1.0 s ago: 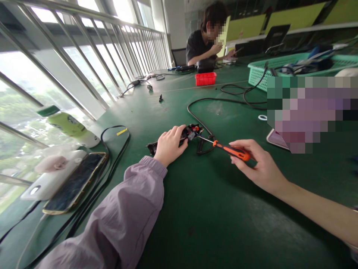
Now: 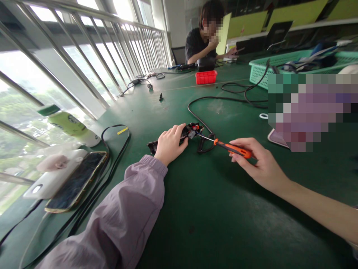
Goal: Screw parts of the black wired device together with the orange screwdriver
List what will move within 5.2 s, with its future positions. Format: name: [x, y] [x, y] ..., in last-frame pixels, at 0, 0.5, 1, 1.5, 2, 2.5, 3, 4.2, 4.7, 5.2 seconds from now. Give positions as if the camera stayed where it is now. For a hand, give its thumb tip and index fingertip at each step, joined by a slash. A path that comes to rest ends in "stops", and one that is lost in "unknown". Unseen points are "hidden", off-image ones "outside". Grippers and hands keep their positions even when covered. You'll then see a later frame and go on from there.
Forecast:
orange and black screwdriver: [226, 146] [226, 145] [226, 146] [226, 146] [227, 144] [226, 146] [223, 154] [226, 146] stops
right hand: [233, 157]/[230, 146] [234, 156]/[231, 143] [233, 156]/[231, 145] [234, 156]/[231, 146] [234, 155]/[232, 144] [233, 157]/[229, 148] [233, 158]/[226, 153] [238, 153]/[229, 145] stops

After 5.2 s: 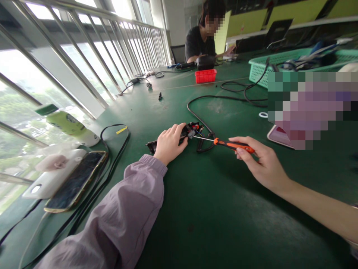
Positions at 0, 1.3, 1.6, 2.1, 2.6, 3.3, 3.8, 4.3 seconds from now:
left hand: [186, 138]/[186, 125] [188, 141]/[187, 127] [190, 142]/[189, 128] [194, 141]/[188, 128] stops
right hand: [237, 150]/[229, 142] [237, 153]/[233, 145] [242, 151]/[236, 141] [239, 154]/[237, 142] [237, 156]/[237, 143] [235, 158]/[238, 143] stops

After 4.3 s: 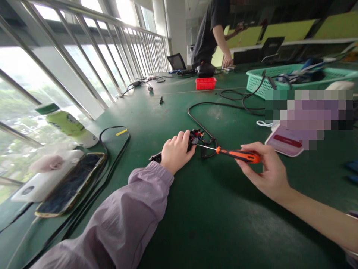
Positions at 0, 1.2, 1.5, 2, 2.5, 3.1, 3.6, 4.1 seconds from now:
orange and black screwdriver: [229, 152] [227, 159] [226, 162] [227, 160] [227, 160] [228, 154] stops
right hand: [238, 163]/[242, 150] [234, 168]/[233, 158] [233, 169]/[231, 162] [233, 168]/[229, 160] [232, 170]/[230, 160] [235, 165]/[236, 153] stops

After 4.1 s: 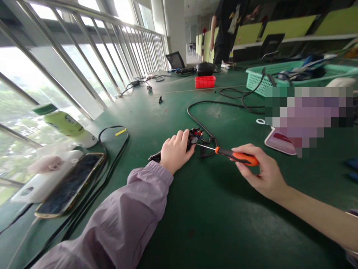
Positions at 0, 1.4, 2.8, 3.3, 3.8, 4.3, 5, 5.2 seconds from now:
orange and black screwdriver: [227, 153] [229, 148] [230, 152] [231, 151] [231, 148] [231, 147] [231, 148] [230, 151]
right hand: [236, 163]/[233, 153] [238, 154]/[237, 145] [241, 155]/[236, 147] [240, 156]/[238, 144] [239, 157]/[243, 141] [240, 157]/[243, 141] [239, 157]/[240, 143] [238, 158]/[236, 146]

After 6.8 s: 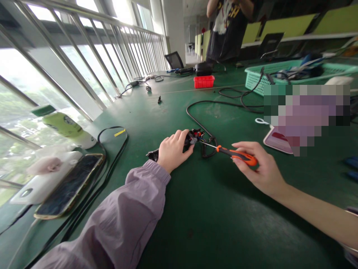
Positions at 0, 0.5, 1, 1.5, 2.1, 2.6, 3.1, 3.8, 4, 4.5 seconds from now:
orange and black screwdriver: [228, 152] [229, 148] [225, 160] [219, 168] [219, 168] [226, 156] [232, 153] stops
black wired device: [176, 146] [176, 146] [175, 146] [153, 143] [128, 140] [160, 136] [185, 138] stops
left hand: [192, 145]/[189, 132] [192, 145]/[189, 132] [187, 146]/[184, 129] [164, 142]/[158, 129] [136, 139]/[134, 129] [169, 138]/[169, 129] [194, 140]/[194, 124] [159, 143]/[167, 138] [160, 142]/[164, 141] [159, 141]/[167, 139]
right hand: [235, 160]/[233, 148] [235, 159]/[234, 149] [230, 171]/[221, 166] [229, 178]/[219, 176] [228, 177]/[218, 175] [231, 166]/[223, 161] [234, 159]/[229, 156] [234, 161]/[227, 156] [233, 161]/[227, 156] [236, 159]/[231, 156]

